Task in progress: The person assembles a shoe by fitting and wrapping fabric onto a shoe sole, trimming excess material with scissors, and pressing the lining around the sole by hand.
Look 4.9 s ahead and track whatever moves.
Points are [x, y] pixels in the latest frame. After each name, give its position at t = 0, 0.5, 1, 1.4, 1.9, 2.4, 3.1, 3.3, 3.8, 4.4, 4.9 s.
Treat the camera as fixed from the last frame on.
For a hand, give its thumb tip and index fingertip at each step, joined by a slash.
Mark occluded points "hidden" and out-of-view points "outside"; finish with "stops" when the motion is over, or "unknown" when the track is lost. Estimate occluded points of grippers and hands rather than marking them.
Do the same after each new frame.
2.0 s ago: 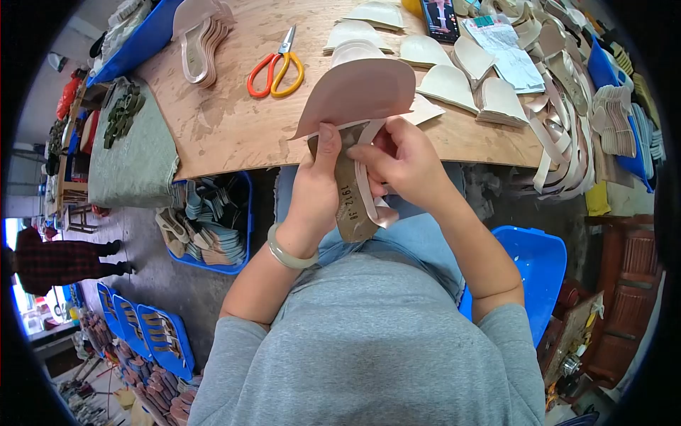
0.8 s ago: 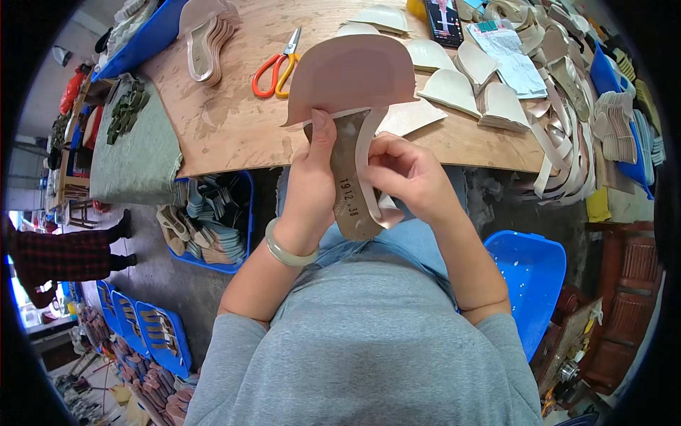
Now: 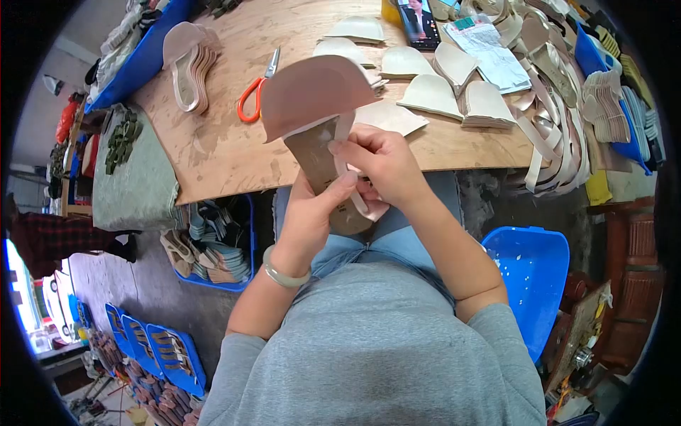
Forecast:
shoe insole with pink toe cover: [321, 144] [250, 119] [217, 134] [243, 131] [279, 105] [337, 180] [369, 180] [360, 170] [335, 169] [342, 184] [355, 185]
pink satin fabric strip: [369, 207] [342, 177] [457, 202] [454, 207] [388, 154] [427, 211] [445, 186] [425, 180] [372, 155] [487, 213] [491, 217]
left hand: [333, 164]/[346, 155] [283, 138]/[296, 114] [242, 145]/[260, 117] [251, 135]/[285, 136] [296, 154]/[301, 151] [339, 200]/[331, 198] [392, 196]/[399, 167] [382, 181]/[393, 146] [304, 110]/[332, 92] [308, 147]/[364, 137] [323, 130]/[351, 139]
right hand: [341, 151]/[338, 158] [359, 180]/[344, 152] [344, 206]/[333, 189] [334, 180]/[327, 165] [377, 153]/[374, 143] [366, 168]/[345, 155] [434, 130]/[445, 110] [420, 128]/[432, 112] [368, 143]/[363, 119] [357, 184]/[353, 163] [384, 188]/[378, 168]

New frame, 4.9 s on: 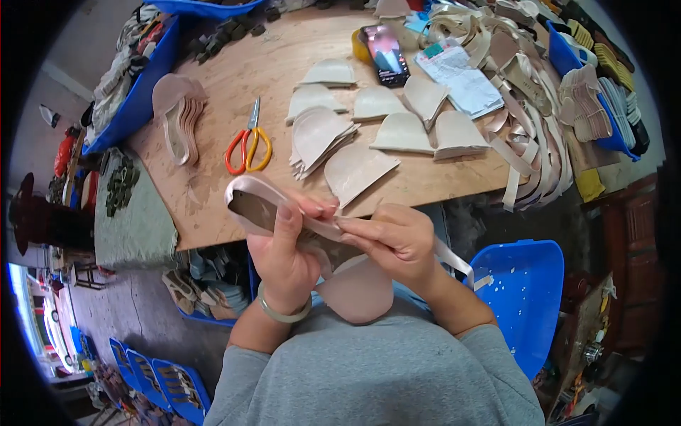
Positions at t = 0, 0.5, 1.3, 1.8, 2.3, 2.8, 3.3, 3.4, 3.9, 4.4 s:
shoe insole with pink toe cover: [317, 247] [300, 249] [295, 222] [285, 228] [290, 230] [295, 227] [256, 235] [253, 229] [270, 220] [291, 223]
pink satin fabric strip: [449, 256] [435, 261] [356, 218] [344, 221] [346, 224] [446, 268] [299, 212] [349, 237] [357, 235] [418, 259]
left hand: [287, 205]/[312, 208] [259, 225]/[294, 220] [315, 206]/[325, 201] [312, 218]/[315, 210] [322, 220]/[321, 211] [327, 217]/[323, 203] [291, 222]/[292, 208] [286, 219]/[288, 203] [296, 225]/[296, 208] [322, 237]/[315, 204]
right hand: [350, 240]/[341, 225] [340, 248]/[331, 237] [357, 210]/[348, 206] [354, 224]/[349, 220] [358, 227]/[353, 222] [340, 224]/[334, 220] [303, 216]/[296, 216] [306, 212]/[298, 212] [351, 199]/[347, 193] [335, 241]/[331, 237]

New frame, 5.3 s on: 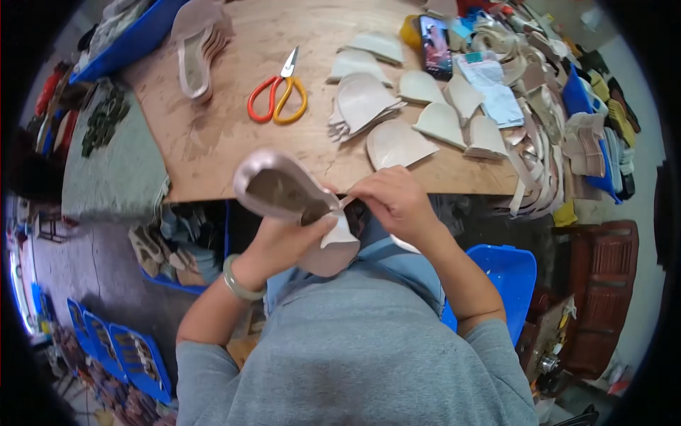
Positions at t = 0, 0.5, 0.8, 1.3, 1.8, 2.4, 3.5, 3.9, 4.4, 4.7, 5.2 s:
shoe insole with pink toe cover: [300, 208] [288, 234] [286, 239] [305, 261] [330, 280] [256, 226] [336, 195] [341, 194] [347, 194] [350, 184] [368, 234]
pink satin fabric strip: [399, 241] [366, 219] [372, 220] [347, 209] [396, 245] [468, 261] stops
red and yellow scissors: [280, 89] [274, 86] [291, 92] [391, 212] [370, 278] [353, 209] [343, 132] stops
left hand: [327, 222]/[331, 191] [311, 226]/[312, 200] [308, 224]/[303, 201] [313, 237]/[302, 206] [324, 250]/[320, 224] [294, 235]/[284, 204] [361, 236]/[356, 199] [364, 202]/[366, 189] [374, 200]/[379, 192] [384, 191]/[384, 180] [394, 248]/[403, 245]
right hand: [364, 196]/[358, 186] [268, 103]/[272, 100] [300, 104]/[304, 89] [372, 268]/[367, 186] [350, 307]/[360, 257] [335, 223]/[346, 196] [365, 216]/[367, 220] [399, 203]/[396, 205] [394, 220]/[393, 225] [394, 213]/[394, 218] [425, 210]/[427, 197]

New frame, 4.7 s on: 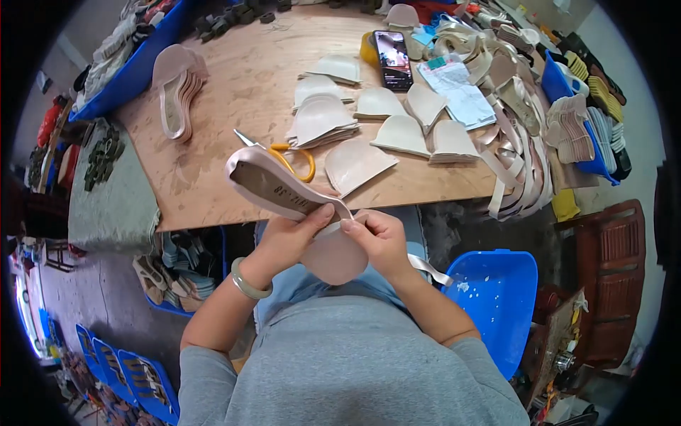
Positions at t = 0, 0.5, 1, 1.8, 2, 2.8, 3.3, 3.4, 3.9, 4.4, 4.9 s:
shoe insole with pink toe cover: [300, 204] [299, 247] [287, 257] [319, 181] [308, 185] [331, 206] [346, 192] [352, 191] [324, 200] [339, 229] [344, 226]
left hand: [328, 208]/[332, 198] [326, 259]/[331, 256] [319, 246]/[324, 227] [298, 158]/[323, 163] [294, 156]/[331, 158] [348, 214]/[346, 176] [355, 196]/[359, 191] [362, 204]/[364, 198] [344, 154]/[353, 158] [377, 234]/[369, 241] [379, 232]/[373, 238]
right hand: [347, 228]/[347, 233] [360, 221]/[358, 209] [356, 226]/[357, 217] [361, 204]/[355, 188] [343, 196]/[337, 177] [349, 210]/[348, 192] [394, 162]/[385, 158] [373, 167]/[362, 166] [338, 197]/[336, 193] [384, 204]/[370, 201] [389, 204]/[378, 198]

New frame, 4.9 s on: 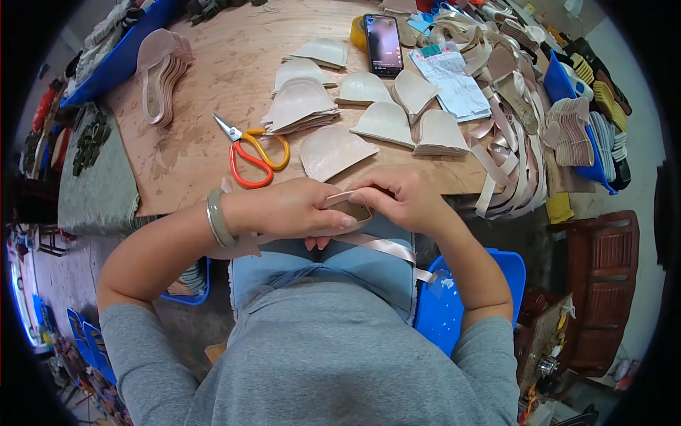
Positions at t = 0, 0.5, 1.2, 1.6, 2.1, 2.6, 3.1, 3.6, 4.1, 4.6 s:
shoe insole with pink toe cover: [309, 218] [310, 217] [322, 216] [329, 209] [329, 201] [333, 210] [322, 216] [319, 217] [319, 221] [291, 202]
left hand: [346, 227]/[340, 232] [352, 200]/[351, 207] [355, 188]/[358, 191] [361, 171]/[366, 173] [331, 140]/[355, 159] [342, 155]/[356, 170] [338, 167]/[346, 186] [338, 175]/[344, 195] [339, 184]/[346, 200] [338, 203]/[329, 197]
right hand: [359, 197]/[347, 190] [365, 170]/[351, 165] [370, 164]/[355, 158] [367, 162]/[358, 141] [361, 171]/[350, 140] [365, 174]/[352, 146] [359, 183]/[346, 161] [355, 188]/[342, 170] [353, 194]/[340, 172] [364, 200]/[350, 180]

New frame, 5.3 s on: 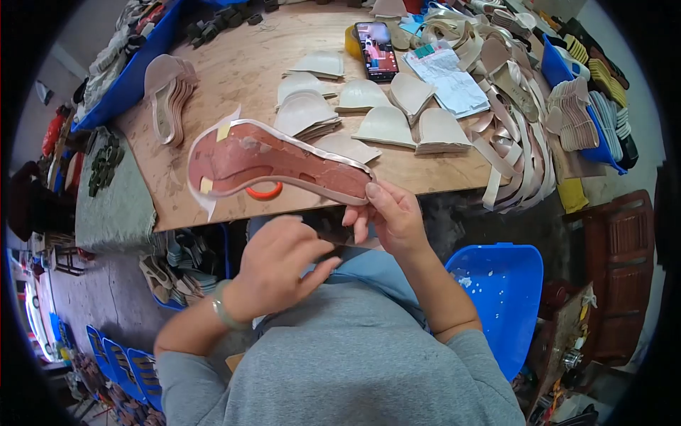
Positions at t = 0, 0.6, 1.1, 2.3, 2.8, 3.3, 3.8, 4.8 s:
shoe insole with pink toe cover: [275, 162] [250, 228] [231, 169] [209, 200] [257, 214] [214, 236] [214, 262] [233, 255]
red and yellow scissors: [264, 187] [264, 187] [264, 187] [264, 187] [264, 187] [264, 187] [231, 165] [251, 138]
left hand: [323, 260]/[331, 225] [270, 196]/[284, 177] [243, 154]/[277, 153] [244, 223]/[266, 207] [297, 283]/[305, 247] [195, 235]/[224, 209] [213, 247]/[226, 241] [244, 238]/[245, 243]
right hand: [372, 185]/[350, 195] [344, 157]/[319, 173] [320, 172]/[312, 194] [290, 210]/[275, 195] [292, 214]/[269, 192] [252, 275]/[234, 276] [239, 175]/[235, 153] [265, 178]/[251, 130]

